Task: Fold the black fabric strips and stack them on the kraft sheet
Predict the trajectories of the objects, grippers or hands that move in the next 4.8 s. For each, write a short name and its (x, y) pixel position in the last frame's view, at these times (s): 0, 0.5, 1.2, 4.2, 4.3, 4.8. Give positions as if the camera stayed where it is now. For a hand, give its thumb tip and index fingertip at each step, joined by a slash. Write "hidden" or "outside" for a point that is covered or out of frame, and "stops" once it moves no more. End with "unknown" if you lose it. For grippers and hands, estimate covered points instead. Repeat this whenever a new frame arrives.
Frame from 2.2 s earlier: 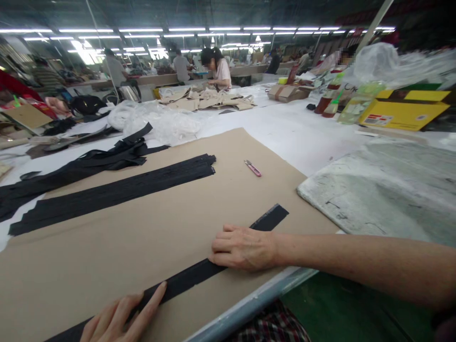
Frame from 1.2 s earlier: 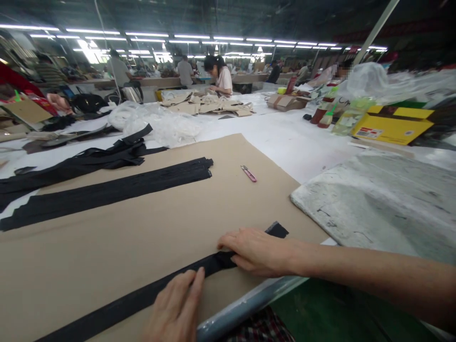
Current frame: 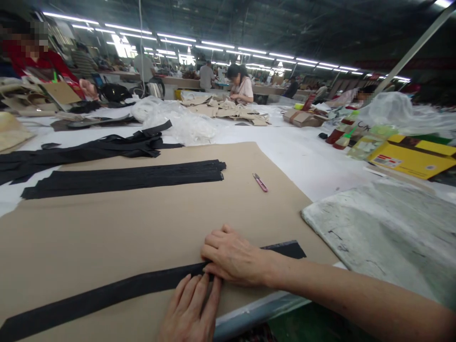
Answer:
black fabric strip: (167, 279) (168, 280) (169, 280) (213, 272) stops
right hand: (207, 271)/(212, 263) (195, 272)/(197, 261) (195, 268)/(191, 265) (253, 267)/(250, 265) (254, 267)/(250, 266) (266, 264)/(264, 264)

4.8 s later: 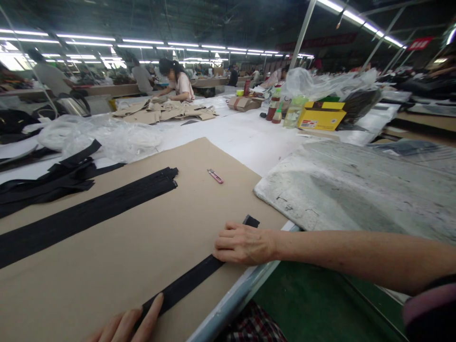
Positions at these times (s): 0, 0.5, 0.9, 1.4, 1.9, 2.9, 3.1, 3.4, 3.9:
black fabric strip: (171, 295) (181, 288) (190, 277) (197, 271) (207, 266) (212, 262) (212, 262) (212, 262) (206, 269)
right hand: (222, 257)/(223, 256) (228, 253)/(228, 253) (231, 248)/(226, 249) (239, 246)/(235, 246) (249, 242)/(243, 239) (263, 230)/(259, 229) (265, 230)/(261, 228) (275, 222)/(268, 222) (271, 228)/(256, 224)

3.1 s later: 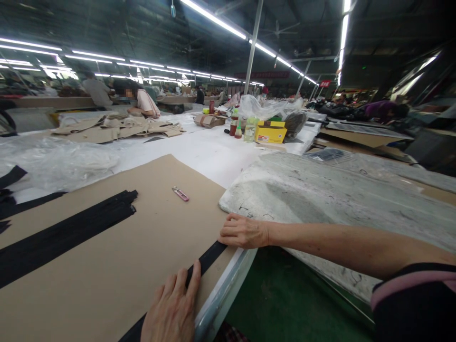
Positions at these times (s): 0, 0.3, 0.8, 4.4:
black fabric strip: (171, 293) (171, 293) (164, 304) outside
right hand: (226, 243)/(223, 242) (234, 233)/(229, 233) (231, 239)/(217, 238) (117, 287)/(105, 278)

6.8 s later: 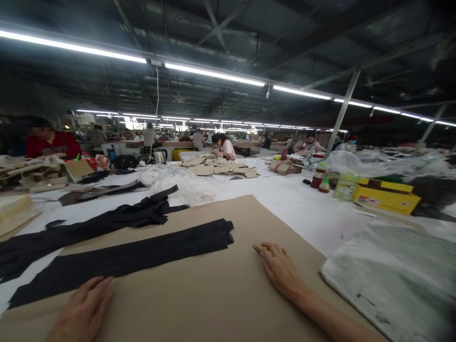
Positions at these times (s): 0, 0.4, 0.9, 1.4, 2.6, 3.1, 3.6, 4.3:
stack of folded black strips: (132, 257) (132, 257) (132, 257) (132, 257) (132, 257) (132, 257) (132, 257) (165, 236)
left hand: (113, 294)/(117, 279) (132, 285)/(135, 269) (132, 286)/(133, 268) (133, 280)/(131, 263) (132, 283)/(137, 284) unknown
right hand: (267, 260)/(256, 248) (213, 252)/(208, 242) (206, 258)/(202, 250) (210, 249)/(206, 239) unknown

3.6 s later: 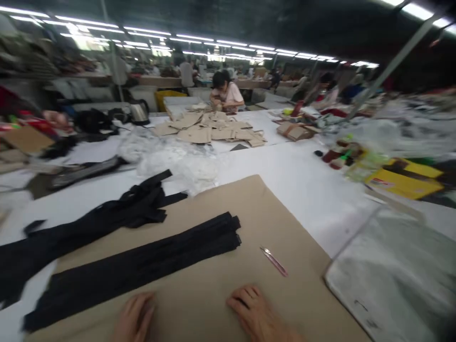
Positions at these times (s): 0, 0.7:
stack of folded black strips: (139, 266) (165, 256)
left hand: (140, 308)/(145, 292) (108, 280)/(108, 259)
right hand: (242, 316)/(227, 306) (212, 255)/(199, 220)

